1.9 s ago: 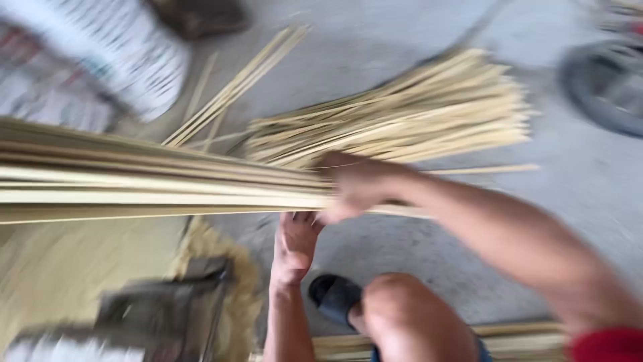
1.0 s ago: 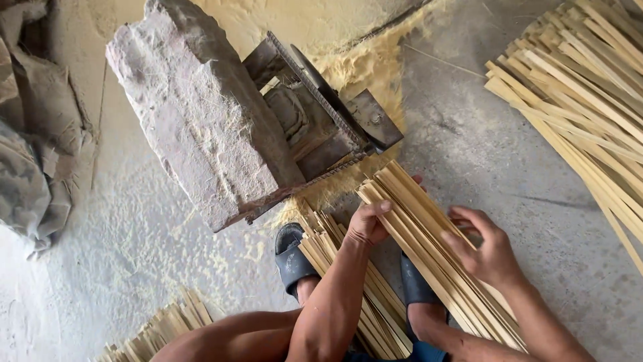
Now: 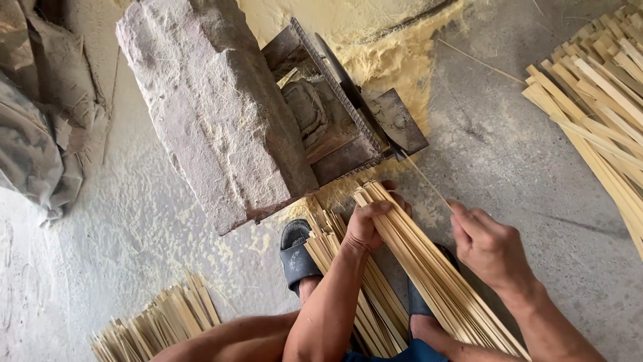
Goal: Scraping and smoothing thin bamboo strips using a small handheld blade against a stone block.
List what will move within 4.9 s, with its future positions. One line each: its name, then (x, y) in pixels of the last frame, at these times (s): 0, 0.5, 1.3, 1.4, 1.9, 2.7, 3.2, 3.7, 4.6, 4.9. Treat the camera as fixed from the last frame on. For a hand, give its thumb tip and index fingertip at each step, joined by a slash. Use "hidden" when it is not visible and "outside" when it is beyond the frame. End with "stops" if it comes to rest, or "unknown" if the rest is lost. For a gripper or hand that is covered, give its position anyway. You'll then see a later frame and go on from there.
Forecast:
yellow bamboo strip: (472, 231) (431, 185) (574, 209) stops
bamboo strip: hidden hidden (451, 215) (444, 210) (464, 233) hidden hidden hidden hidden hidden
thin pale bamboo strip: hidden hidden hidden hidden hidden (473, 233) (447, 205) (544, 279) stops
orange-tinted bamboo strip: hidden hidden hidden hidden hidden hidden hidden (465, 237) (542, 224) (542, 224)
bamboo strip: hidden hidden hidden hidden hidden hidden hidden hidden (451, 243) (463, 234)
left hand: (387, 206)/(396, 187) (399, 193)/(401, 189) (372, 208)/(395, 182) (357, 214)/(385, 190) (390, 197)/(400, 182) (387, 205)/(395, 187) (390, 193)/(398, 193) (393, 192)/(403, 188) (399, 188)/(403, 189) (396, 193)/(401, 188)
right hand: (452, 222)/(447, 201) (420, 188)/(419, 171) (434, 207)/(433, 191) (424, 198)/(422, 183) (455, 224)/(466, 205) (451, 220)/(450, 207) (424, 194)/(424, 180) (448, 225)/(447, 215) (439, 235)/(439, 223) (439, 212)/(440, 205)

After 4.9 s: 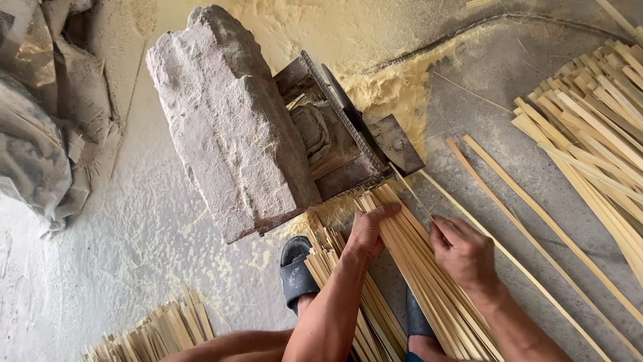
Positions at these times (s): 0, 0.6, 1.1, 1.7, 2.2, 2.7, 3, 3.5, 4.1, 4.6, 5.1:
bamboo strip: (457, 246) (458, 242) (497, 265) (497, 265) hidden hidden hidden hidden hidden hidden hidden
bamboo strip: hidden hidden (450, 257) (438, 222) (481, 251) hidden hidden hidden hidden hidden hidden
bamboo strip: hidden hidden hidden hidden hidden (488, 259) (464, 264) (458, 241) hidden hidden hidden
bamboo strip: hidden hidden hidden hidden hidden hidden hidden hidden (457, 234) (436, 223) hidden
right hand: (436, 226)/(436, 220) (435, 219)/(433, 214) (442, 250)/(441, 235) (421, 212)/(422, 203) (455, 239)/(463, 221) (472, 251)/(469, 241) (447, 253)/(448, 246) (443, 230)/(442, 220) (442, 222)/(440, 215) (427, 214)/(423, 210) (445, 228)/(446, 208)

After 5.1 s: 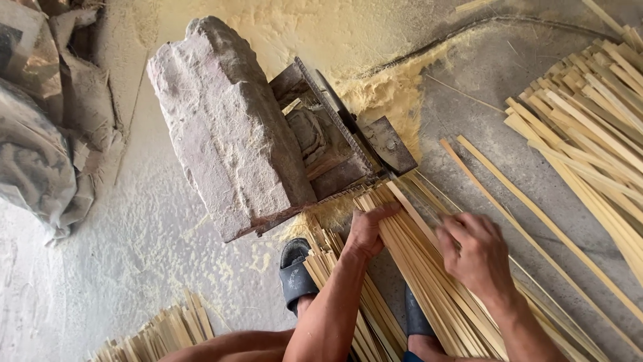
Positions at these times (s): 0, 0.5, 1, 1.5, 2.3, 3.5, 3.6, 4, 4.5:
cream bamboo strip: (444, 251) (431, 218) (466, 250) (505, 260) stops
bamboo strip: hidden hidden hidden hidden (454, 254) (512, 252) stops
bamboo strip: hidden hidden hidden hidden hidden hidden hidden (453, 252) (423, 216)
right hand: (438, 224)/(439, 205) (419, 209)/(418, 199) (449, 238)/(446, 232) (440, 242)/(436, 231) (442, 244)/(444, 231) (420, 209)/(419, 199) (412, 203)/(411, 192) (442, 240)/(446, 228) (412, 205)/(413, 196)

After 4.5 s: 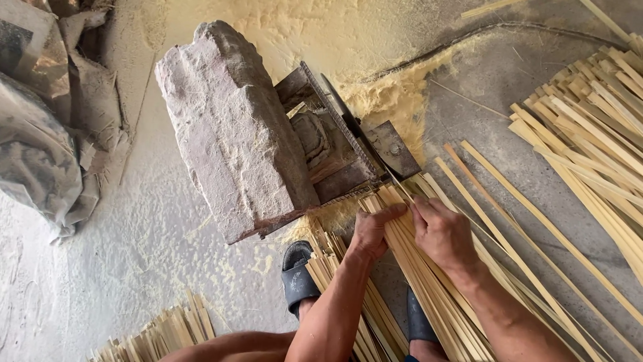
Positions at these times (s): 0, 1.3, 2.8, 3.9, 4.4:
bamboo strip: hidden hidden (455, 252) (442, 226) hidden
right hand: (415, 209)/(417, 199) (432, 220)/(432, 212) (439, 240)/(439, 226) (426, 217)/(427, 210) (447, 240)/(454, 221)

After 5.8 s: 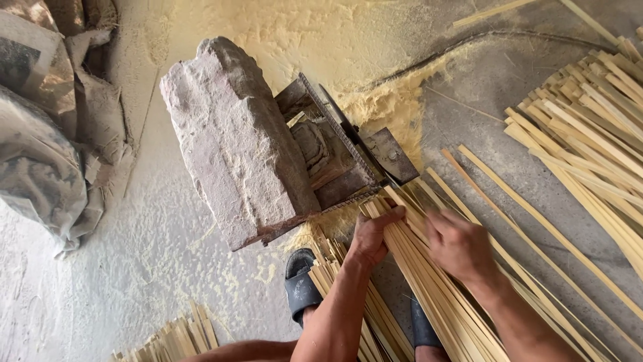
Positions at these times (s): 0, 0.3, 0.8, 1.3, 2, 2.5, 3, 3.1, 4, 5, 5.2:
bamboo strip: hidden (456, 248) (456, 237) (428, 219) (440, 233) hidden hidden hidden hidden hidden hidden
bamboo strip: hidden hidden hidden hidden hidden (451, 255) (432, 225) (456, 239) hidden hidden hidden
bamboo strip: hidden hidden hidden hidden hidden hidden hidden hidden hidden (425, 221) (456, 237)
right hand: (430, 222)/(432, 212) (438, 237)/(436, 223) (438, 227)/(438, 215) (417, 213)/(413, 204) (427, 221)/(425, 220) (442, 247)/(444, 231) (423, 219)/(422, 215) (441, 228)/(441, 224) (421, 218)/(419, 207) (413, 214)/(413, 205) (442, 228)/(441, 217)

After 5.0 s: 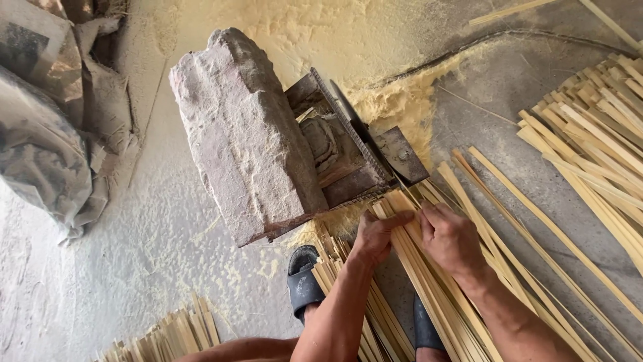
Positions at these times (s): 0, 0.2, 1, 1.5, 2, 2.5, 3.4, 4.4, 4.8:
bamboo strip: (434, 223) (466, 241) hidden hidden hidden hidden hidden hidden hidden
bamboo strip: hidden hidden (458, 257) (433, 221) hidden hidden hidden hidden hidden
bamboo strip: hidden hidden hidden hidden hidden hidden (460, 260) (459, 245) (438, 225)
right hand: (422, 215)/(422, 207) (451, 232)/(451, 220) (447, 232)/(451, 223) (421, 213)/(419, 206) (452, 236)/(451, 227) (452, 241)/(456, 227) (447, 250)/(450, 238) (446, 232)/(446, 222) (428, 218)/(428, 211)

